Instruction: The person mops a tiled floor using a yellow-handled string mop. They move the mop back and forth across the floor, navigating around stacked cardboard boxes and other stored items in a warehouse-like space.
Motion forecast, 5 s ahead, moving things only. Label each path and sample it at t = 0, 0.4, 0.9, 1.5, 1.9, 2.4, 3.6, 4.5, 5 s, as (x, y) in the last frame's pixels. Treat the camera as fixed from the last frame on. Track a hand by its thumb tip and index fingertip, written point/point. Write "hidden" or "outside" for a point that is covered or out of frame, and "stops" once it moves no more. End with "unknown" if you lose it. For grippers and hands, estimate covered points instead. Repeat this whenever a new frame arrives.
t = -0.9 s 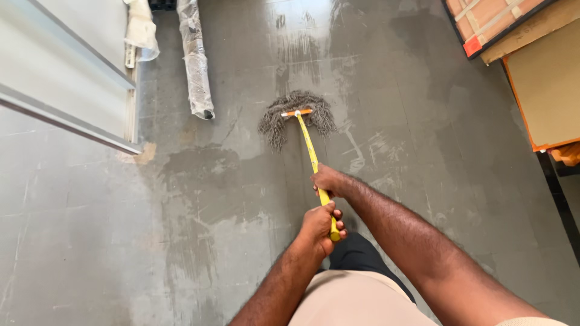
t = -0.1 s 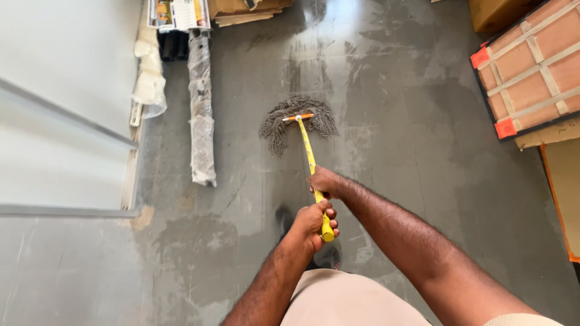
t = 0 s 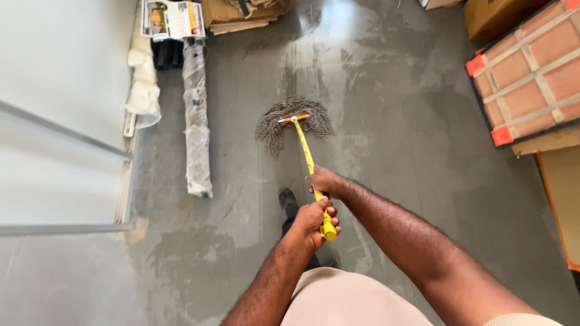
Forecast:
yellow-handled string mop: (304, 144) (301, 69) (326, 17) outside outside outside outside (224, 64) (227, 175)
left hand: (327, 196)/(332, 205) (342, 95)/(350, 98) (397, 49)/(404, 60) outside outside outside outside (237, 43)/(234, 47) (220, 116)/(212, 108)
right hand: (307, 178)/(310, 176) (337, 71)/(335, 92) (410, 30)/(401, 34) outside outside outside outside (225, 26)/(227, 39) (232, 144)/(233, 147)

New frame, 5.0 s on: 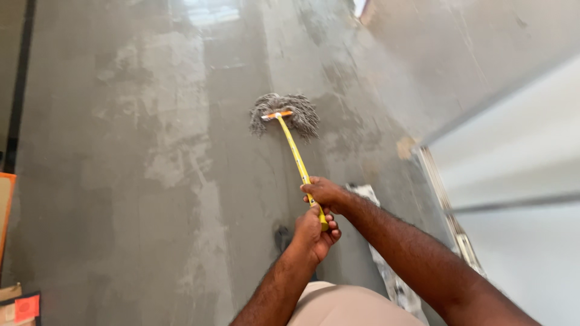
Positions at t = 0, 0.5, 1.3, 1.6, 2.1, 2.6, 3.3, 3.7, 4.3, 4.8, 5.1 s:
yellow-handled string mop: (292, 143) (277, 53) outside outside outside outside outside outside outside outside outside
left hand: (316, 204)/(326, 209) (287, 92)/(293, 96) outside outside outside outside outside outside outside outside outside
right hand: (302, 186)/(302, 188) (279, 90)/(280, 96) outside outside outside outside outside outside outside outside outside

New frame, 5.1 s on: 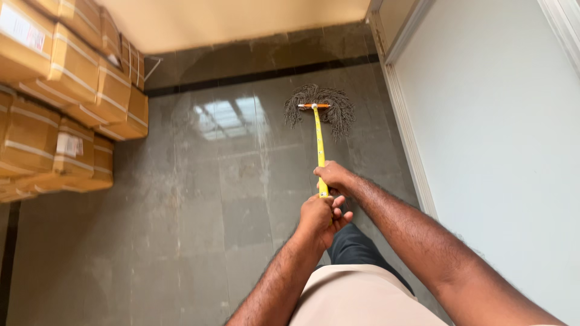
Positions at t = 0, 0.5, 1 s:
yellow-handled string mop: (319, 134) (307, 28) outside
left hand: (330, 198)/(334, 192) (290, 53)/(287, 58) outside
right hand: (316, 171)/(318, 173) (289, 73)/(292, 84) (249, 15)/(247, 26)

